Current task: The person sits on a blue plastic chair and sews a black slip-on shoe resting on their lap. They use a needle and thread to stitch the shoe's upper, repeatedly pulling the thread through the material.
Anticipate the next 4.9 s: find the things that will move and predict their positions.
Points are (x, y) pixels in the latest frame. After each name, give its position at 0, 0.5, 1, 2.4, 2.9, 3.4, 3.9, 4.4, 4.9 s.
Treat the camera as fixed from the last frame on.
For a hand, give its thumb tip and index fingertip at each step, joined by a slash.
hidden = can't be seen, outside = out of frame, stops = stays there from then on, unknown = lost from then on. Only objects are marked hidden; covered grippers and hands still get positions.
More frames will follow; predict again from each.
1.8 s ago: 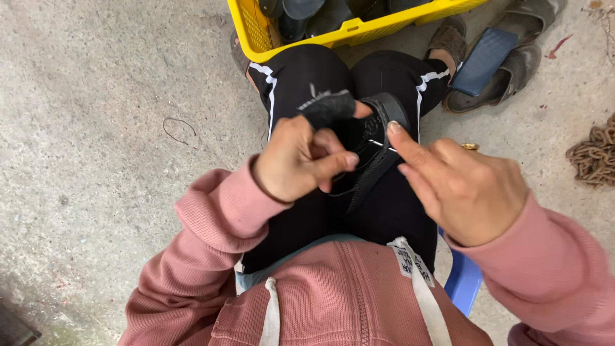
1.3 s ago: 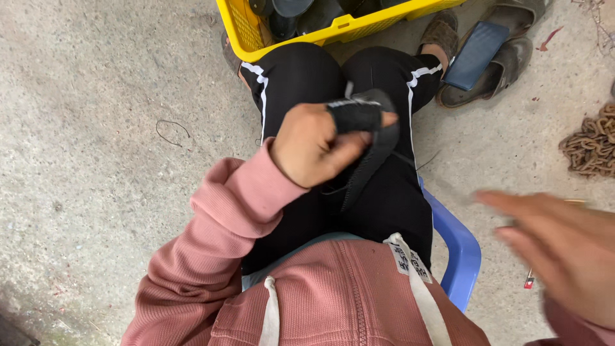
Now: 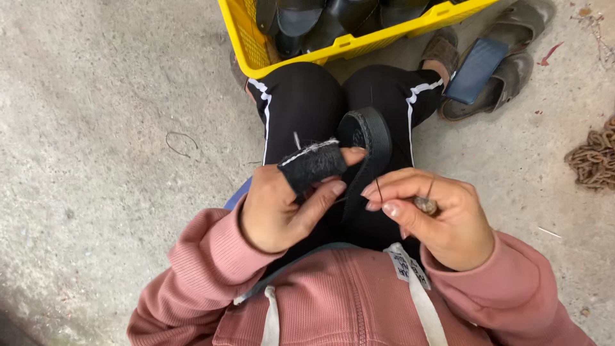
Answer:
wooden-handled sewing awl: (423, 205) (441, 193) (459, 182) hidden hidden hidden (380, 241) (387, 212) (393, 184)
black sewing thread: (379, 190) (452, 142) (382, 153) (381, 189) (371, 203) (349, 232) (332, 192) (322, 170) (358, 178)
left hand: (340, 183)/(356, 155) (316, 191)/(295, 195) outside outside unknown
right hand: (389, 200)/(377, 195) (516, 147)/(535, 101) (479, 162)/(459, 180) unknown

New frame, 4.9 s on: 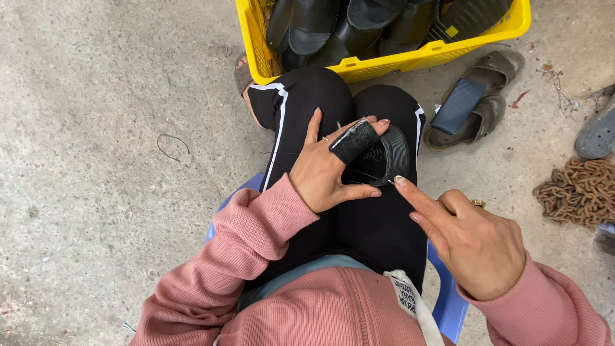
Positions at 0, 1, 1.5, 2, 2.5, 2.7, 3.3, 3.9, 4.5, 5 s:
black slip-on shoe: (384, 157) (385, 158) (392, 156) (392, 151) (387, 157) (386, 156) (391, 156) (391, 158) (393, 157) (395, 146)
wooden-handled sewing awl: (396, 184) (407, 190) (398, 187) (400, 187) (401, 187) (399, 185) (404, 185) (404, 183) (420, 195) (446, 205)
black sewing thread: (365, 175) (377, 189) (384, 197) (377, 187) (371, 178) hidden hidden hidden (375, 180) (414, 190)
left hand: (383, 196)/(382, 125) (363, 189)/(367, 166) (377, 196)/(384, 161) (373, 179)/(394, 152) (386, 203)/(384, 122) (388, 195)/(387, 123) (392, 195)/(394, 125) (395, 193)/(395, 125) (369, 176)/(380, 159) (383, 181)/(405, 166)
right hand: (417, 215)/(405, 184) (406, 203)/(412, 189) (405, 198)/(405, 170) unknown

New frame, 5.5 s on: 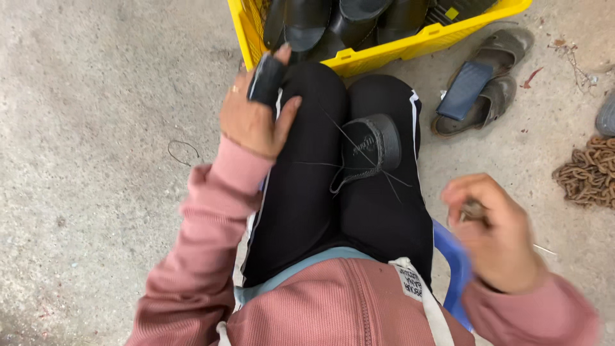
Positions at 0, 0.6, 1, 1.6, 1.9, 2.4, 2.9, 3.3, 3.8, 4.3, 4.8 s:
wooden-handled sewing awl: (471, 210) (419, 224) (485, 226) (448, 195) (440, 217) (405, 171) (393, 171) (395, 165) (397, 171) (392, 169) (392, 166)
black sewing thread: (375, 165) (382, 184) (413, 168) (333, 111) (343, 140) (293, 138) (356, 165) (336, 162) (322, 160) (361, 162) (367, 161)
left hand: (304, 104)/(295, 63) (359, 189)/(369, 157) (363, 202)/(375, 174) (271, 47)/(296, 38) (242, 25)/(273, 25) (196, 93)/(206, 87) (378, 189)/(369, 107) (388, 177)/(382, 111) (182, 156)/(175, 159) (346, 186)/(340, 189) (368, 177)/(373, 133)
right hand: (455, 214)/(446, 208) (421, 230)/(380, 212) (477, 218)/(461, 214) (417, 190)/(409, 197) (458, 180)/(448, 209) (432, 197)/(414, 164) (427, 197)/(404, 165) (404, 182)/(411, 169) (399, 185)/(413, 179) (403, 183)/(394, 150) (405, 182)/(394, 150)

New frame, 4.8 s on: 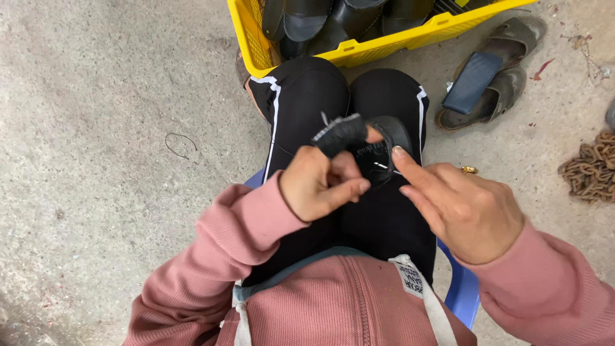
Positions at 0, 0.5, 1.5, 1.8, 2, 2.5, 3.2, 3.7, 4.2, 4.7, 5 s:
black slip-on shoe: (384, 149) (381, 145) (375, 148) (375, 148) (375, 148) (375, 148) (375, 148) (375, 148) (377, 147) (382, 151) (375, 168)
wooden-handled sewing awl: (396, 172) (454, 210) (452, 216) (470, 232) (479, 239) (441, 188) (541, 170) (395, 167) (401, 166) (394, 164) (402, 193)
black sewing thread: (370, 168) (414, 187) (409, 190) (346, 146) (430, 193) (356, 129) (407, 186) (352, 166) (352, 166) (318, 179) (303, 184)
left hand: (371, 184)/(377, 138) (376, 165)/(398, 154) (358, 150)/(367, 123) (378, 248)/(393, 222) (368, 213)/(395, 172) (336, 90)/(352, 119) (378, 192)/(336, 182) (350, 174)/(334, 108) (390, 185)/(379, 113) (393, 189)/(386, 120) (227, 177)/(218, 170)
right hand: (409, 189)/(399, 156) (492, 259)/(460, 214) (449, 194)/(439, 202) (424, 239)/(395, 204) (442, 218)/(438, 185) (409, 188)/(404, 160) (489, 153)/(497, 132) (430, 195)/(407, 157) (435, 187)/(410, 161) (408, 180)/(423, 183) (408, 205)/(422, 202)

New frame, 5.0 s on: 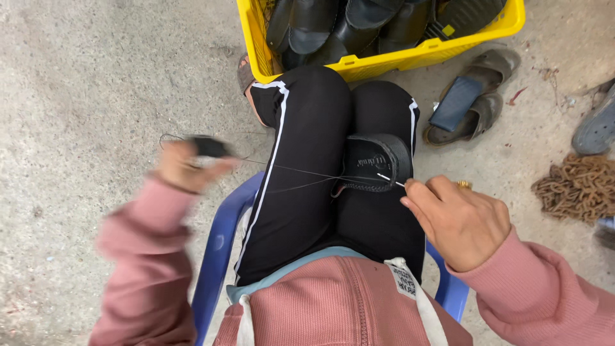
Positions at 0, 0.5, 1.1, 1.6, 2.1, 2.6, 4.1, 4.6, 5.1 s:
black slip-on shoe: (375, 161) (378, 155) (388, 155) (387, 156) (387, 156) (387, 156) (387, 156) (387, 156) (400, 166)
wooden-handled sewing awl: (400, 185) (399, 180) (425, 213) (449, 243) (432, 193) hidden (522, 223) (409, 203) (455, 226)
black sewing thread: (307, 175) (370, 173) (386, 177) (399, 181) (346, 140) (448, 168) hidden (326, 132) (326, 132)
left hand: (234, 166)/(225, 159) (363, 203)/(344, 199) (375, 196)/(386, 148) (351, 136)/(368, 118) (370, 205)/(383, 185) (316, 197)/(313, 195) (398, 212)/(357, 210) (341, 181)/(332, 136) (400, 211)/(408, 155)
right hand: (405, 196)/(417, 193) (406, 192)/(401, 161) (437, 198)/(409, 167) (472, 249)/(440, 227) (404, 189)/(393, 191) (543, 168)/(562, 135) (493, 213)/(496, 210) (438, 234)/(421, 203) (444, 231)/(423, 203)

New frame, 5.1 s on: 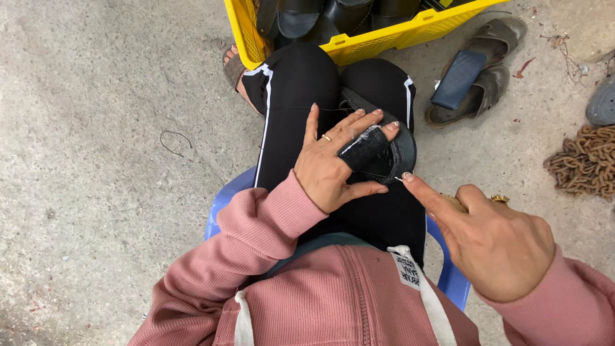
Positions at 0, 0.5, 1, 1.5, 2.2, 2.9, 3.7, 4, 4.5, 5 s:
black slip-on shoe: (386, 142) (389, 148) (376, 141) (374, 139) (370, 140) (380, 138) (376, 132) (370, 137) stops
wooden-handled sewing awl: (447, 202) (417, 201) (414, 195) (406, 187) (392, 181) (406, 191) (451, 210) (470, 218) (447, 242) (428, 203)
black sewing thread: (303, 109) (303, 109) (310, 112) (307, 160) (301, 172) (372, 190) (417, 204) (399, 195) (334, 132) (368, 153)
left hand: (390, 190)/(393, 130) (390, 221)/(382, 158) (379, 204)/(347, 187) (209, 132)/(203, 139) (222, 165)/(214, 158) (364, 172)/(369, 160) (380, 176)/(404, 161) (316, 121)/(305, 83) (378, 237)/(383, 217) (308, 132)/(343, 134)
right hand: (436, 209)/(412, 180) (405, 206)/(418, 193) (401, 197)/(412, 162) (401, 193)/(410, 161) (401, 189)/(403, 159) (400, 194)/(406, 164) (484, 275)/(463, 231) (441, 222)/(439, 210) (439, 227)/(423, 195) (408, 191)/(403, 178)

